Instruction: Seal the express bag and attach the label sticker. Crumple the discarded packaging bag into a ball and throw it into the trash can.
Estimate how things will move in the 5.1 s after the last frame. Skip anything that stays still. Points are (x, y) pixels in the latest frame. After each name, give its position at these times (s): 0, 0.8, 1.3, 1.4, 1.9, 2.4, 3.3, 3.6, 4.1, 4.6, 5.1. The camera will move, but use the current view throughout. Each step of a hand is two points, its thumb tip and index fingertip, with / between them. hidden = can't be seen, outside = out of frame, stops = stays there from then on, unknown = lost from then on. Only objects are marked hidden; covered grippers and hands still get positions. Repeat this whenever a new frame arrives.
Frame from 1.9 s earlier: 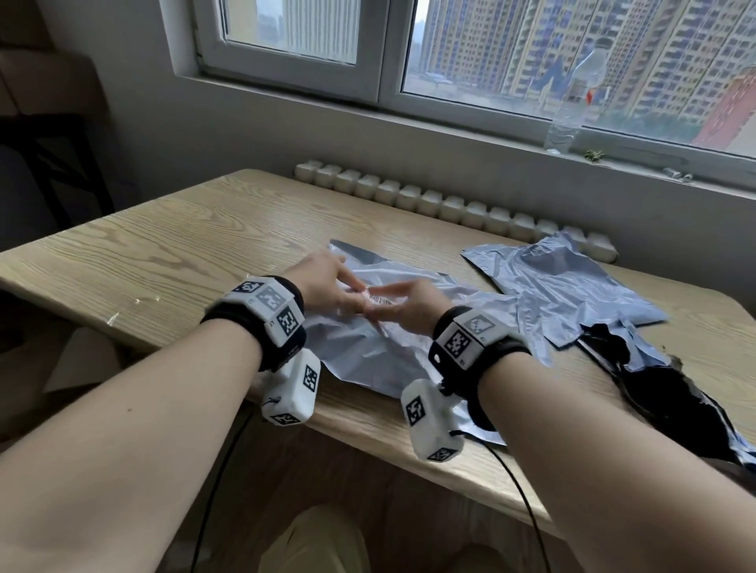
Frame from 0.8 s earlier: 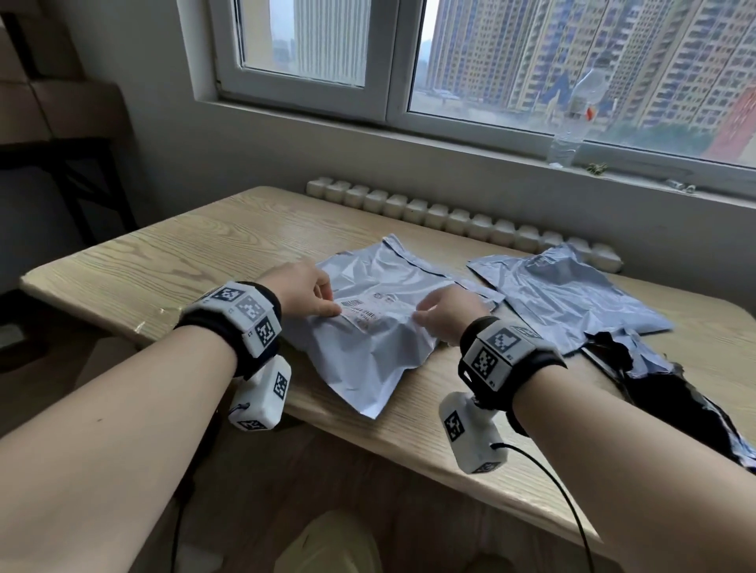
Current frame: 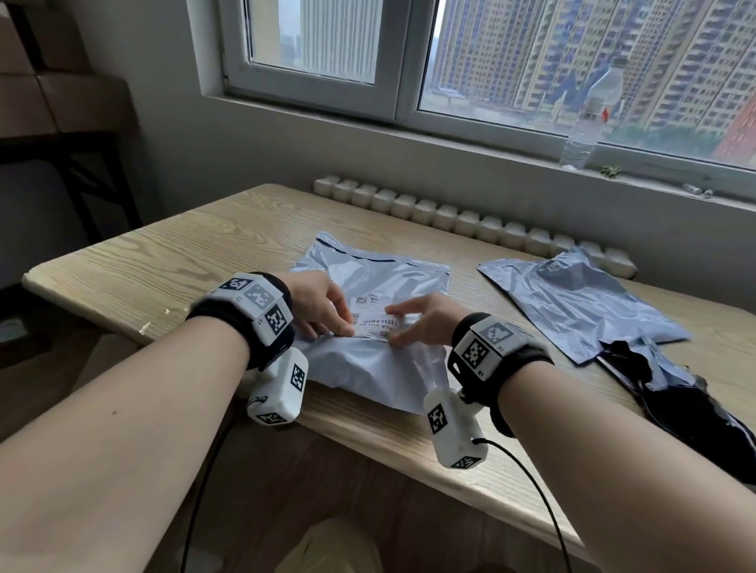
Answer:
gray express bag with shipping label: (373, 321) (374, 323) (371, 318) (371, 317) (372, 321) (368, 326) (376, 331) (370, 330) (366, 317) (349, 280) (350, 280)
left hand: (351, 334)/(347, 328) (355, 294)/(356, 292) (358, 309)/(361, 301) (357, 311)/(360, 302) (352, 313)/(357, 302) (352, 325)/(356, 316) (362, 325)/(338, 310) (340, 299)/(301, 276) (372, 315)/(355, 282) (351, 324)/(366, 268) (507, 324)/(518, 285)
right hand: (384, 342)/(387, 310) (387, 299)/(388, 298) (379, 305)/(405, 319) (388, 304)/(398, 306) (385, 306)/(394, 320) (369, 326)/(387, 345) (394, 345)/(417, 343) (438, 317)/(451, 315) (400, 335)/(410, 336) (397, 299)/(414, 277) (538, 324)/(535, 301)

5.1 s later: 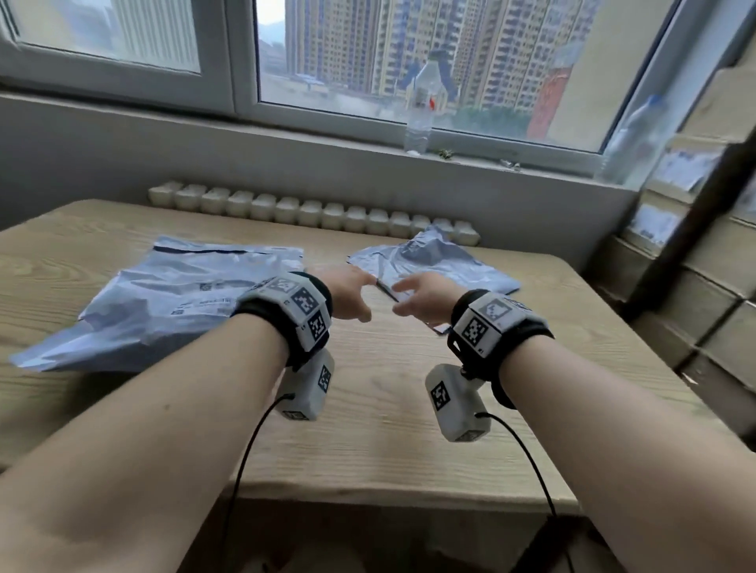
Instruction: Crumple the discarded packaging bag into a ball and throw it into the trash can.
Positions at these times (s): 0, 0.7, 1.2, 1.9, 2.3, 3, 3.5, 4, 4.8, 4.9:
torn gray and black plastic packaging: (431, 265) (431, 265) (454, 291) (496, 253) (525, 273) (564, 358) (561, 385) (662, 397) outside outside
left hand: (370, 315)/(375, 274) (443, 319)/(436, 284) (425, 308)/(414, 303) (493, 249)/(486, 250) (521, 263)/(523, 247) (533, 397)/(540, 372) (545, 404)/(530, 401) (632, 396)/(622, 400) outside outside
right hand: (395, 309)/(391, 286) (514, 324)/(516, 329) (531, 303)/(522, 306) (491, 257)/(510, 236) (553, 284)/(558, 283) (626, 364)/(613, 361) (610, 400)/(591, 398) (665, 447)/(679, 435) outside outside

